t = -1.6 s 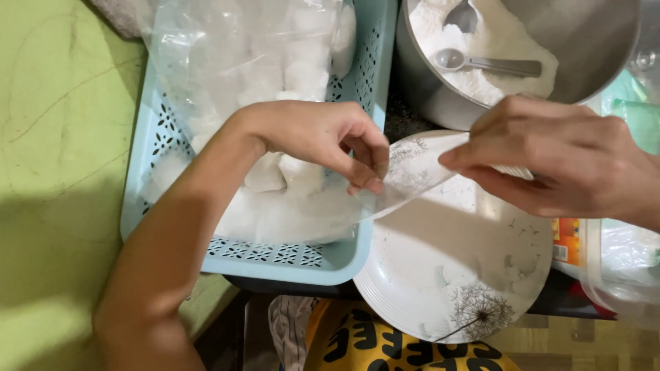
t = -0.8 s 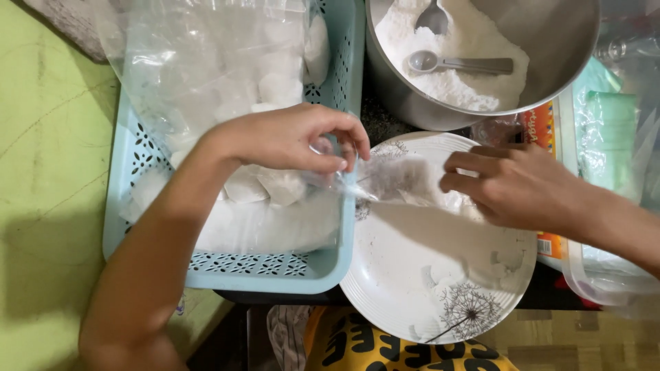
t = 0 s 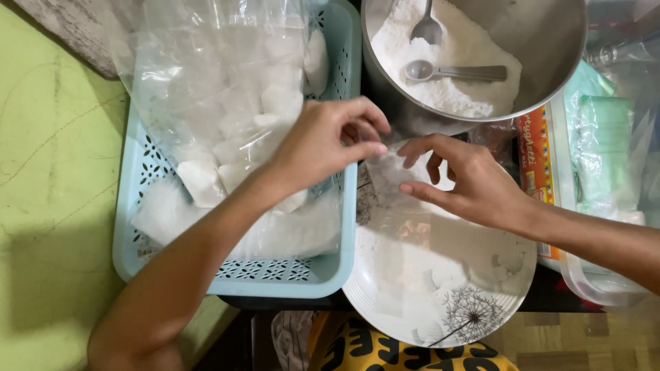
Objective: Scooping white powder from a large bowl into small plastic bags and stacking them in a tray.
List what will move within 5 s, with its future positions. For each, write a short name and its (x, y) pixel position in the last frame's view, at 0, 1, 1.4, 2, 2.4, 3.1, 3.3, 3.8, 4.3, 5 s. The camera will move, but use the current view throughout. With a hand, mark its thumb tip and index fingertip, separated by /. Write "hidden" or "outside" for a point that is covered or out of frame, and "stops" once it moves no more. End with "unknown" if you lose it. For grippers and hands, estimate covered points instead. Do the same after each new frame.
small clear plastic bag: (402, 232) (438, 229) (428, 234) (428, 229) (426, 227) (427, 229) (427, 227) (426, 227) (426, 228) (431, 228)
gray plastic measuring spoon: (456, 72) (456, 72) (456, 72) (456, 71) (457, 34) (478, 37) (458, 26) (456, 79) (485, 81) (486, 146)
left hand: (385, 151)/(388, 129) (420, 195)/(420, 149) (419, 198)/(416, 163) (411, 198)/(410, 174) (408, 195)/(405, 175) (407, 192)/(406, 182) (412, 188)/(408, 177) (409, 187)/(406, 175) (407, 187)/(405, 173) (412, 184)/(405, 180)
right hand: (404, 185)/(406, 162) (424, 179)/(439, 172) (457, 166)/(447, 181) (464, 59)/(465, 43) (486, 22)/(481, 38) (491, 20)/(498, 22) (487, 15)/(466, 12) (456, 86)/(451, 81) (489, 95)/(475, 83) (488, 148)/(484, 137)

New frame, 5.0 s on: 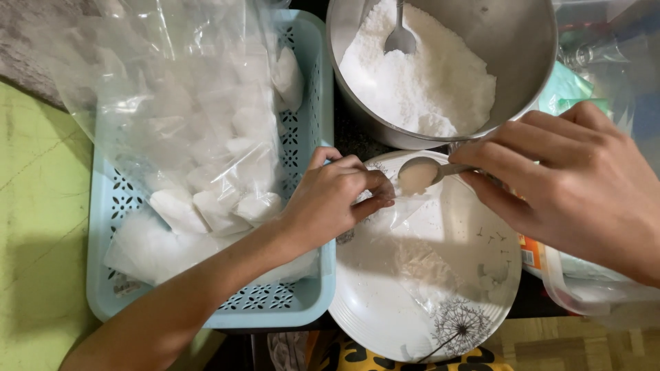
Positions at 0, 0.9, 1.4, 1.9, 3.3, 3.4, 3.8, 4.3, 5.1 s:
gray plastic measuring spoon: (462, 167) (442, 58) (429, 100) (461, 101) (457, 183) (456, 185) (449, 64) (424, 91) (474, 142)
right hand: (464, 169)/(460, 159) (454, 48)/(437, 51) (433, 94)/(419, 103) (471, 106)/(446, 94) (471, 194)/(454, 176) (481, 191)/(453, 179) (456, 55)/(448, 53) (436, 84)/(409, 91) (488, 145)/(460, 131)

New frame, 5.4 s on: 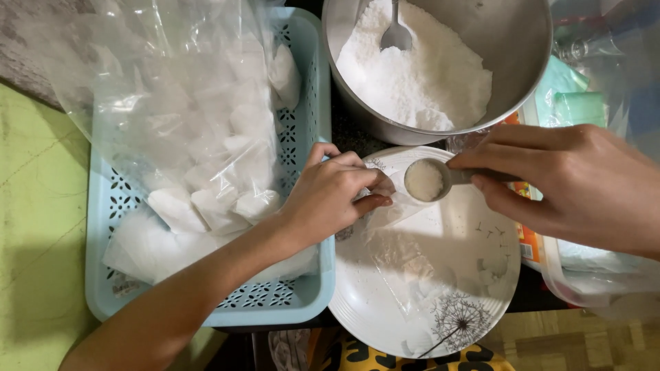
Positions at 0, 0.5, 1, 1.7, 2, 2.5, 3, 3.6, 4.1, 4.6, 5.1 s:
gray plastic measuring spoon: (469, 176) (457, 176) (464, 114) (425, 107) (449, 94) (466, 169) (461, 177) (468, 73) (400, 73) (441, 91) (462, 175)
right hand: (483, 183)/(452, 162) (472, 180)/(454, 170) (499, 116)/(468, 105) (423, 112)/(415, 107) (449, 100)/(438, 90) (470, 180)/(450, 156) (468, 183)/(457, 173) (481, 82)/(468, 74) (425, 62)/(399, 77) (446, 102)/(432, 93) (472, 187)/(449, 162)

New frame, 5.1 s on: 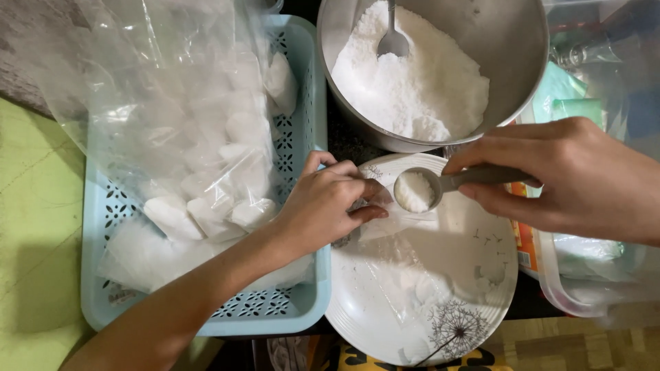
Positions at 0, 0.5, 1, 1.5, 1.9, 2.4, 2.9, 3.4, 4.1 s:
small clear plastic bag: (397, 255) (397, 254) (397, 254) (398, 255) (398, 257) (400, 259) (405, 256) (409, 257) (412, 254)
gray plastic measuring spoon: (462, 180) (466, 173) (467, 173) (457, 191) (452, 198) (424, 222) (429, 254) (426, 236) (423, 245)
right hand: (472, 193)/(449, 168) (473, 181)/(457, 157) (470, 181)/(464, 158) (463, 193)/(462, 183) (479, 204)/(452, 195) (428, 224)/(426, 209) (431, 239)/(423, 236) (430, 220)/(432, 219) (428, 224)/(388, 215)

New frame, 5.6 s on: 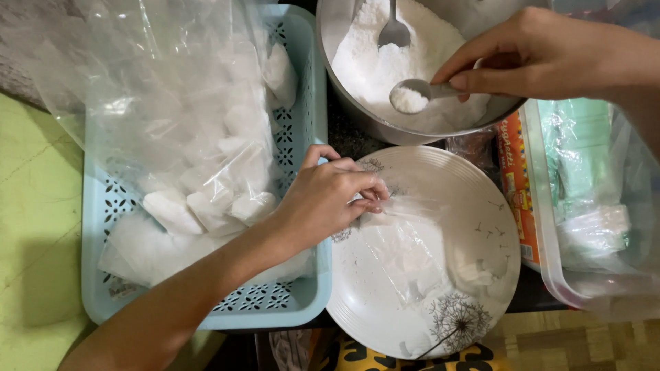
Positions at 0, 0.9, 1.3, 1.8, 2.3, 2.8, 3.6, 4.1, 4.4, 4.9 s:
gray plastic measuring spoon: (452, 89) (470, 185) (478, 192) (472, 187) (460, 193) (435, 50) (450, 88) (479, 168) (471, 178) (463, 173)
right hand: (459, 88)/(436, 86) (481, 195)/(459, 173) (487, 201)/(465, 183) (481, 192)/(466, 175) (488, 193)/(452, 183) (468, 47)/(419, 46) (454, 96)/(440, 88) (485, 178)/(460, 157) (476, 173)/(463, 167) (462, 169)/(464, 165)

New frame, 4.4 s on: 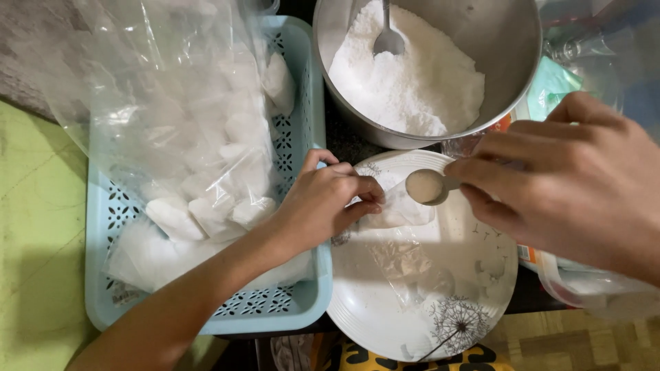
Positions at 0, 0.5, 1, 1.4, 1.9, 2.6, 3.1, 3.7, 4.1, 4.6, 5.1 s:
small clear plastic bag: (404, 248) (399, 249) (398, 250) (399, 249) (400, 250) (386, 262) (383, 263) (381, 261) (384, 263) (379, 264) (369, 268)
gray plastic measuring spoon: (467, 179) (460, 175) (459, 177) (453, 179) (449, 177) (445, 180) (438, 165) (449, 174) (420, 196) (402, 189) (409, 202)
left hand: (380, 206)/(377, 203) (373, 206)/(374, 203) (376, 208)/(374, 205) (374, 204)/(374, 203) (375, 204)/(374, 205) (362, 243)/(355, 240) (352, 228)/(353, 228) (358, 227)/(357, 226) (359, 231)/(359, 226) (349, 233)/(347, 236) (345, 231)/(349, 234)
right hand: (472, 174)/(459, 169) (459, 171)/(460, 167) (464, 178)/(465, 171) (437, 204)/(424, 162) (432, 199)/(423, 180) (464, 186)/(441, 170) (454, 170)/(432, 154) (467, 173)/(445, 167) (421, 202)/(418, 196) (441, 201)/(396, 183) (426, 210)/(395, 195)

